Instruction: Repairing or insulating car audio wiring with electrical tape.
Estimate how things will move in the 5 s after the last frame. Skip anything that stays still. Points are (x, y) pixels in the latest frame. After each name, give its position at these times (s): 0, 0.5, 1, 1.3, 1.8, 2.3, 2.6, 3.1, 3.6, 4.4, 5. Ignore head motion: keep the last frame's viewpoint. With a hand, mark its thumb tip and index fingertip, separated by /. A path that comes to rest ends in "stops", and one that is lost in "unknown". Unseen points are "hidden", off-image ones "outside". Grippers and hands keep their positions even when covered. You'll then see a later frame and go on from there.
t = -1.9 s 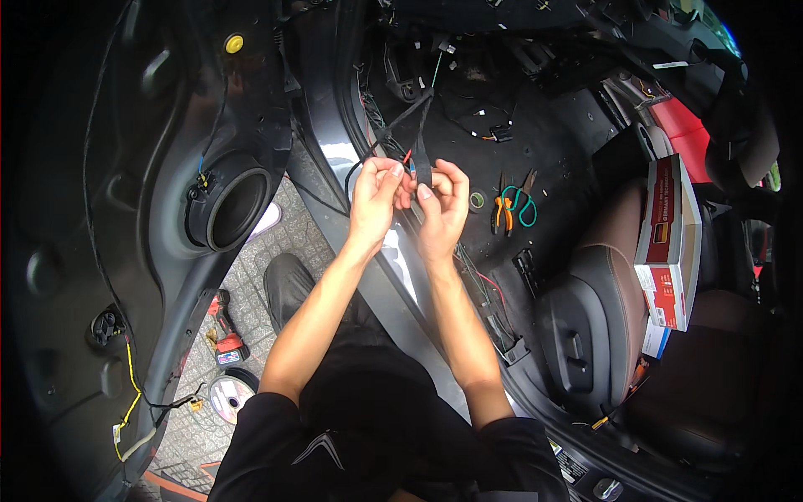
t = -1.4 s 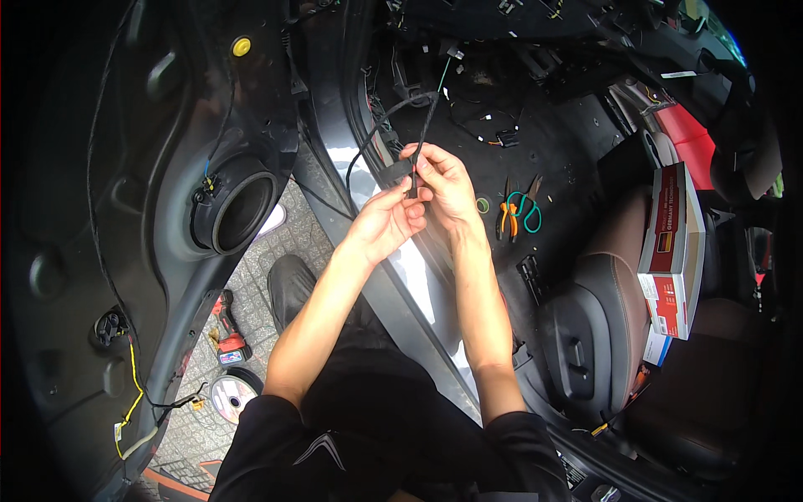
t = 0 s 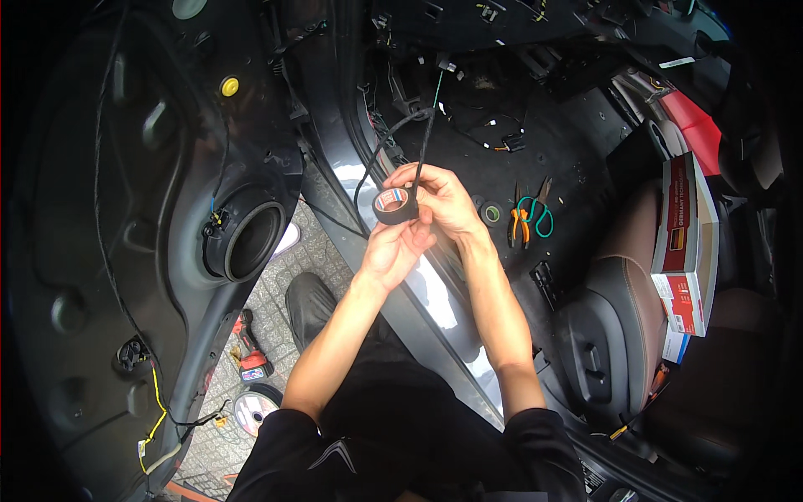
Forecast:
black cloth tape roll: (394, 205) (392, 194) (390, 183) (388, 192) hidden hidden hidden hidden hidden hidden hidden
black taped wire harness with fuse tap: (425, 141) (407, 146) (419, 139) (404, 142) (402, 140) (406, 129) (408, 131) (425, 138) (416, 138) (399, 129) (414, 113)
left hand: (404, 209)/(415, 199) (390, 198)/(397, 186) (391, 205)/(406, 203) (385, 199)/(389, 185) (381, 178)/(382, 168) (400, 168)/(394, 172) (411, 169)/(397, 169) (429, 166)/(417, 176) (420, 169)/(412, 177) (392, 180)/(395, 173) (374, 174)/(377, 176)
right hand: (404, 190)/(395, 183) (405, 198)/(412, 188) (398, 193)/(395, 181) (414, 184)/(407, 171) (396, 188)/(404, 175) (408, 185)/(410, 176) (410, 181)/(404, 180) (425, 194)/(424, 190) (418, 191)/(417, 185) (406, 191)/(407, 181) (412, 187)/(422, 185)

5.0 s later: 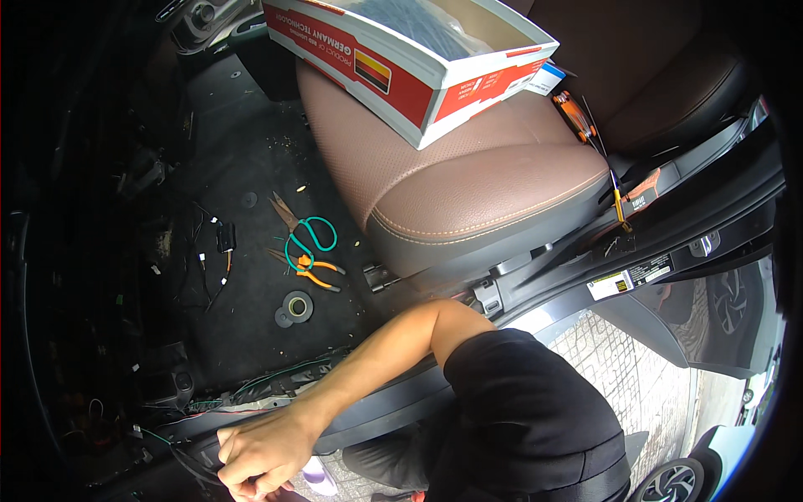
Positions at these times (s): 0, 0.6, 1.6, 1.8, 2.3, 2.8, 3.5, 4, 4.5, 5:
black taped wire harness with fuse tap: (194, 464) (207, 477) (216, 435) (211, 417) (140, 390) (119, 357) (133, 343) (149, 346) (175, 365) (152, 342)
left hand: (253, 491)/(254, 479) (252, 492)/(253, 487) (247, 437)/(256, 424) (247, 438)/(257, 426) (204, 441)/(200, 439) (223, 423)/(219, 421) (170, 415)/(169, 397) (172, 451)/(158, 429) (163, 402)/(131, 371) (158, 386)/(151, 375)
right hand: outside/(261, 492) (224, 361)/(218, 352) (292, 435)/(268, 428) (271, 417)/(247, 401) (141, 371)/(118, 344) (149, 386)/(120, 349) (202, 368)/(191, 353) (198, 353)/(190, 336) (234, 362)/(225, 353) (180, 317)/(175, 308)

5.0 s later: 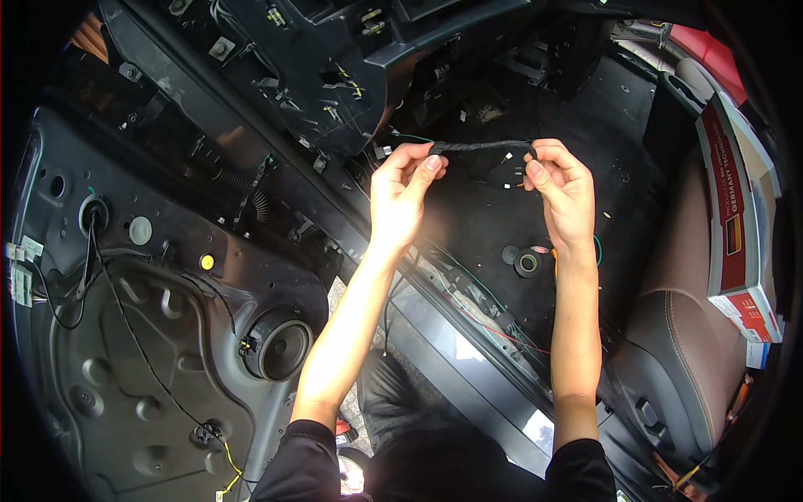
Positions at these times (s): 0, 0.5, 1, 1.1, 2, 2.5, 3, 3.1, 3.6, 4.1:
black taped wire harness with fuse tap: (483, 144) (480, 160) (433, 127) (423, 113) (400, 102) (392, 98) (407, 112) (399, 110) (414, 130) (421, 204)
left hand: (440, 160)/(439, 150) (438, 166)/(432, 138) (422, 164)/(411, 160) (418, 162)/(404, 149) (370, 245)/(365, 236) (367, 237)/(358, 227) (386, 257)/(376, 242) (400, 276)/(389, 262) (382, 402)/(368, 385) (404, 400)/(390, 384)
right hand: (527, 168)/(528, 160) (523, 195)/(521, 180) (465, 104)/(475, 102) (446, 85)/(456, 85) (413, 75)/(432, 64) (393, 73)/(416, 61) (403, 70)/(416, 74) (405, 68)/(417, 66) (429, 56)/(433, 49) (403, 55)/(398, 50)

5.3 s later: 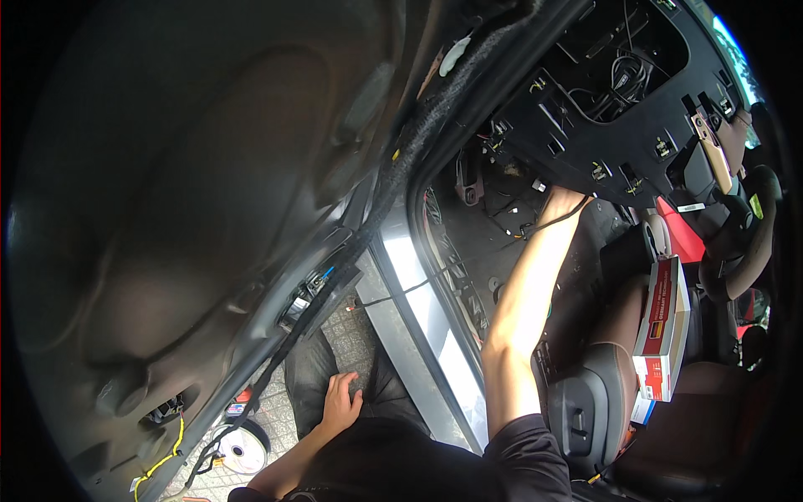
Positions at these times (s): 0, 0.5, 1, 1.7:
black taped wire harness with fuse tap: (558, 218) (556, 192) (562, 183) (578, 165)
left hand: (361, 392)/(357, 374) (365, 381)/(364, 362) (383, 327)/(377, 306) (409, 354)/(408, 333)
right hand: (582, 116)/(580, 105) (579, 163)/(582, 145) (573, 192)/(556, 172) (569, 178)/(569, 165)

